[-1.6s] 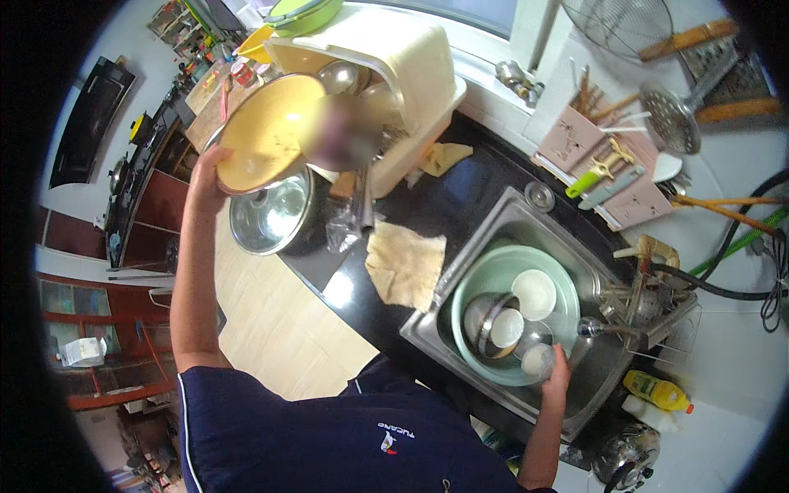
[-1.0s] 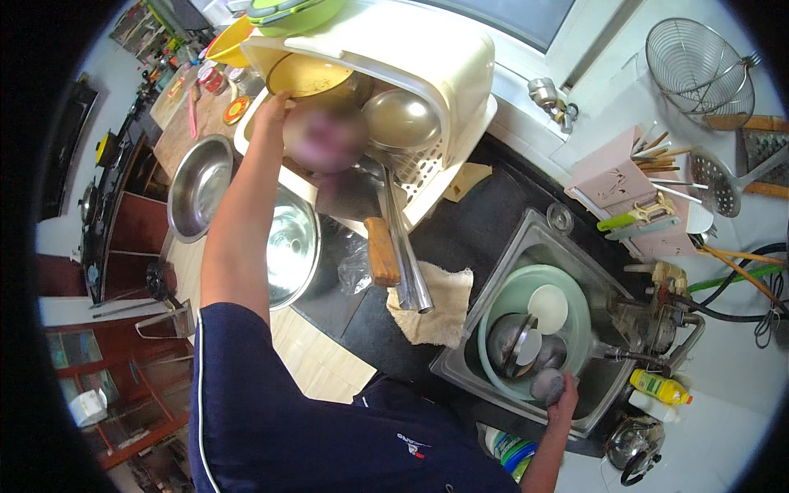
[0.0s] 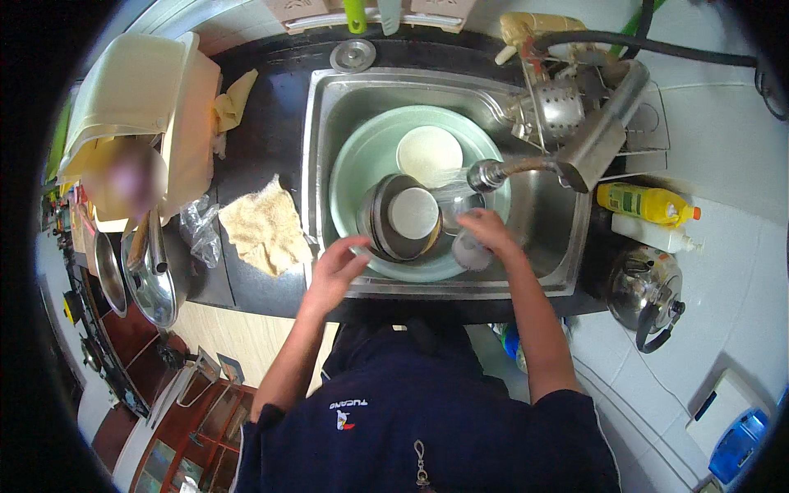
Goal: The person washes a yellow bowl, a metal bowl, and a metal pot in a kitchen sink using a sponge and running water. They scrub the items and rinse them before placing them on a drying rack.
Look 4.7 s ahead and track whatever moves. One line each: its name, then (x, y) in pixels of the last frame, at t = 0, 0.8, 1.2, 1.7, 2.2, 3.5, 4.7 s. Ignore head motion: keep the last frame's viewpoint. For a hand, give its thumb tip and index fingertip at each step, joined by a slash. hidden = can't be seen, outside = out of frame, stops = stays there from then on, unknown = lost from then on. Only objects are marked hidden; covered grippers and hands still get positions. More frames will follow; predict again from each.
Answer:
yellow enamel bowl: (433, 242) (412, 233) (425, 232) (455, 234) (440, 187) (440, 182) (425, 161)
gray scouring sponge: (470, 250) (449, 258) (478, 258) (524, 262) (491, 241) (454, 201) (452, 170)
metal bowl: (397, 218) (391, 192) (384, 169) (389, 214) (412, 243) stops
small white bowl: (413, 213) (405, 192) (397, 176) (400, 224) hidden hidden (427, 236)
left hand: (367, 260)/(366, 242) (378, 168)/(385, 145) (383, 150)/(402, 123) (396, 196)/(410, 171) (400, 201)/(397, 196) (424, 218)/(426, 209) (408, 205)/(396, 177)
right hand: (458, 220)/(464, 221) (439, 230)/(448, 222) (463, 224)/(473, 224) (507, 237)/(507, 242) (495, 210)/(497, 193) (440, 231)/(433, 217) (448, 180)/(451, 182)

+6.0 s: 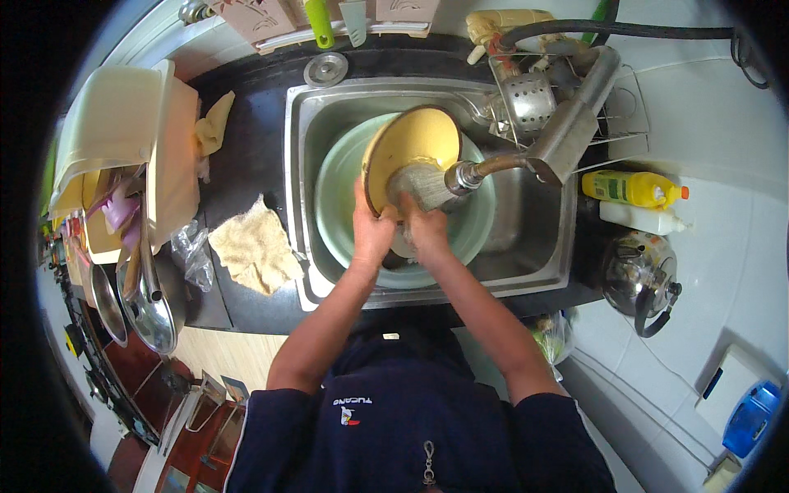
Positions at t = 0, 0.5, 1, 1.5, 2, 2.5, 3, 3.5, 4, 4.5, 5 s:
yellow enamel bowl: (411, 160) (416, 182) (410, 162) (415, 178) (414, 180) (407, 166) (410, 182) (412, 187) (405, 195) (432, 208) (425, 201)
gray scouring sponge: (415, 186) (435, 176) (423, 187) (421, 194) (434, 177) (411, 197) (424, 188) (437, 182) (432, 173) (409, 225) (410, 236)
left hand: (389, 205)/(374, 168) (381, 211)/(377, 173) (383, 208)/(365, 168) (387, 217)/(377, 172) (378, 217)/(371, 175) (390, 215)/(376, 179) (375, 221)/(370, 177) (386, 222)/(375, 175) (384, 233)/(380, 204) (404, 243)/(408, 220) (402, 238)/(402, 218)
right hand: (405, 198)/(412, 197) (431, 195)/(438, 197) (407, 199)/(412, 209) (411, 202)/(417, 207) (428, 195)/(433, 203) (401, 207)/(400, 216) (418, 197)/(423, 198) (425, 200)/(430, 199) (453, 185)/(466, 165) (415, 250)/(418, 235) (420, 240)/(414, 224)

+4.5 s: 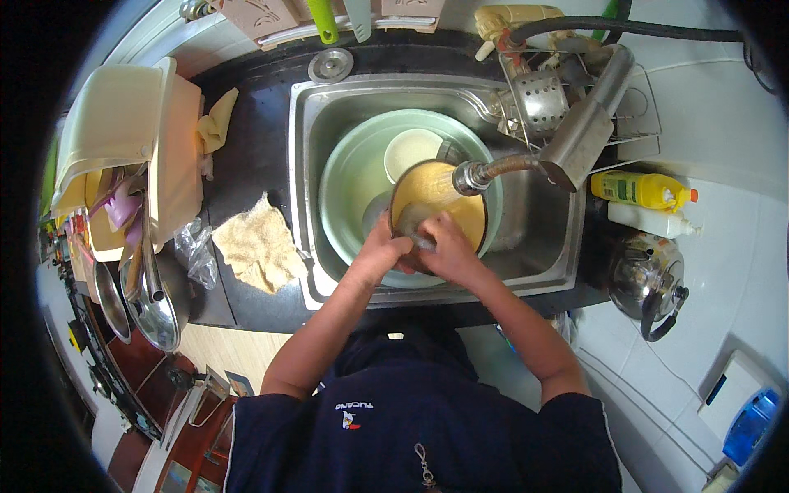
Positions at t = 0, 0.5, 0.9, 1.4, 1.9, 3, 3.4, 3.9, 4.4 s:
yellow enamel bowl: (438, 206) (431, 199) (430, 199) (425, 187) (445, 199) (423, 181) (432, 179) (433, 176) (454, 199)
gray scouring sponge: (414, 223) (415, 234) (412, 232) (412, 234) (408, 200) (412, 213) (456, 187) (508, 159) (471, 148)
left hand: (409, 242)/(413, 218) (407, 236)/(407, 216) (403, 232)/(407, 218) (398, 224)/(396, 201) (416, 232)/(413, 211) (378, 186)/(393, 195) (375, 146)/(387, 153) (391, 156)/(407, 161) (432, 180)/(445, 188)
right hand: (420, 249)/(423, 234) (425, 239)/(419, 222) (416, 240)/(407, 215) (432, 240)/(420, 224) (412, 209)/(401, 186) (403, 227)/(408, 204) (482, 176)/(459, 166) (510, 173)/(514, 164) (453, 158)/(467, 138)

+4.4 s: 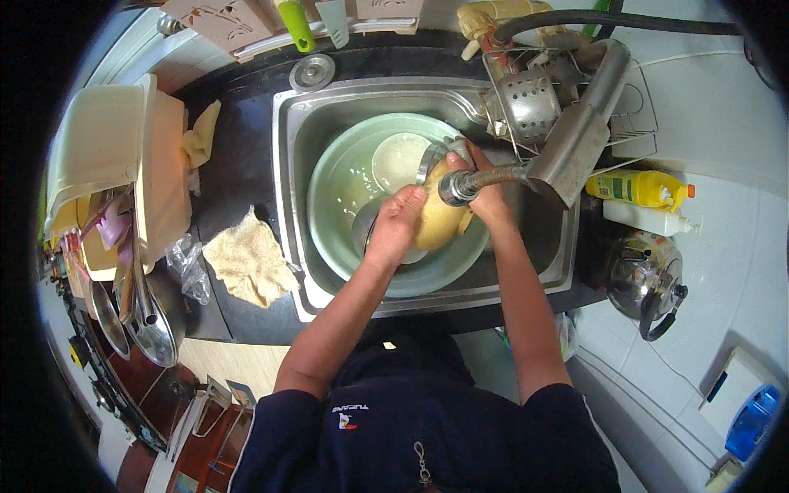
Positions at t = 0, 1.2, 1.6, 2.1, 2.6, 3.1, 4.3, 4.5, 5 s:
yellow enamel bowl: (441, 207) (396, 173) (383, 172) (388, 184) (419, 154) (416, 156) (391, 212) (390, 187) (401, 188)
gray scouring sponge: (457, 153) (442, 176) (444, 188) (416, 162) (393, 170) (388, 176) (404, 179) (462, 169) (452, 173)
left hand: (418, 189)/(432, 196) (342, 189)/(361, 174) (317, 181)/(343, 165) (329, 165)/(358, 170) (340, 140)/(381, 154) (345, 138)/(381, 147) (366, 164)/(382, 177) (351, 154)/(370, 167) (360, 150)/(377, 156)
right hand: (439, 165)/(453, 143) (438, 198)/(447, 172) (460, 184)/(450, 165) (421, 167)/(425, 150) (394, 190)/(402, 170) (378, 213)/(380, 202) (408, 197)/(411, 173) (475, 168)/(477, 151) (446, 177)/(446, 161)

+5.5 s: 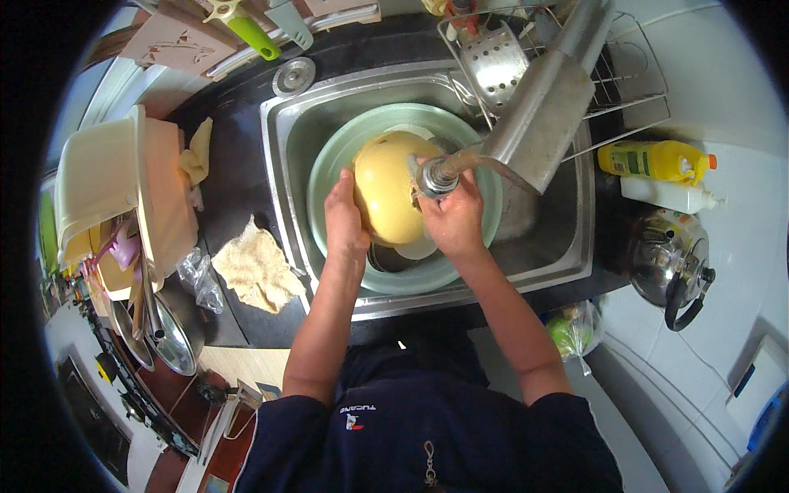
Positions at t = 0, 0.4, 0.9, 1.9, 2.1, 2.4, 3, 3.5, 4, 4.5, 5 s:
yellow enamel bowl: (397, 187) (379, 177) (383, 191) (440, 184) (412, 177) (432, 187) (403, 172) (423, 150) (424, 194) (416, 179) (387, 199)
gray scouring sponge: (423, 175) (436, 210) (425, 207) (407, 264) stops
left hand: (344, 174)/(365, 170) (314, 172)/(337, 163) (334, 179)/(357, 179) (379, 152)/(405, 151) (354, 155)/(376, 151) (372, 178)/(386, 174) (343, 160)/(362, 155) (358, 146)/(377, 138) (357, 195)/(379, 187) (346, 176)/(372, 167) (319, 189)/(348, 174)
right hand: (426, 182)/(426, 164) (438, 212)/(431, 199) (422, 203)/(427, 184) (519, 189)/(490, 179) (482, 168)/(466, 158) (490, 178)/(473, 169) (471, 159)/(449, 151) (495, 135)/(478, 131) (489, 168)/(472, 159) (482, 151)/(465, 145) (471, 171)/(444, 162)

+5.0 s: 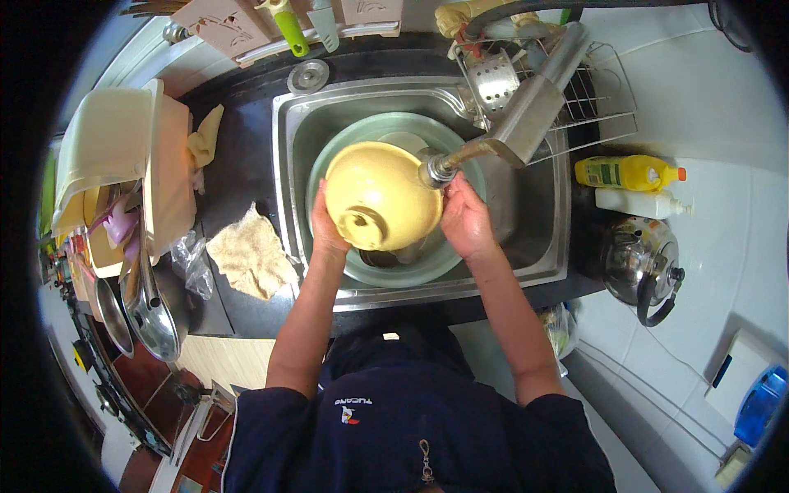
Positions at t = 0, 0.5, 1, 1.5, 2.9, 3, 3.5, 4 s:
yellow enamel bowl: (383, 196) (425, 176) (416, 161) (418, 174) (410, 176) (410, 169) (423, 195) (398, 167)
left hand: (321, 182)/(348, 172) (364, 171)/(387, 168) (358, 157)/(378, 149) (363, 164)/(380, 156) (348, 165)/(369, 156) (356, 162)/(376, 154) (379, 223)/(377, 198) (357, 205)/(340, 168)
right hand: (461, 174)/(437, 165) (484, 175)/(462, 167) (484, 164)/(466, 155) (472, 172)/(454, 164) (455, 187)/(466, 160) (453, 181)/(463, 151) (471, 179)/(467, 171) (456, 174)/(449, 155)

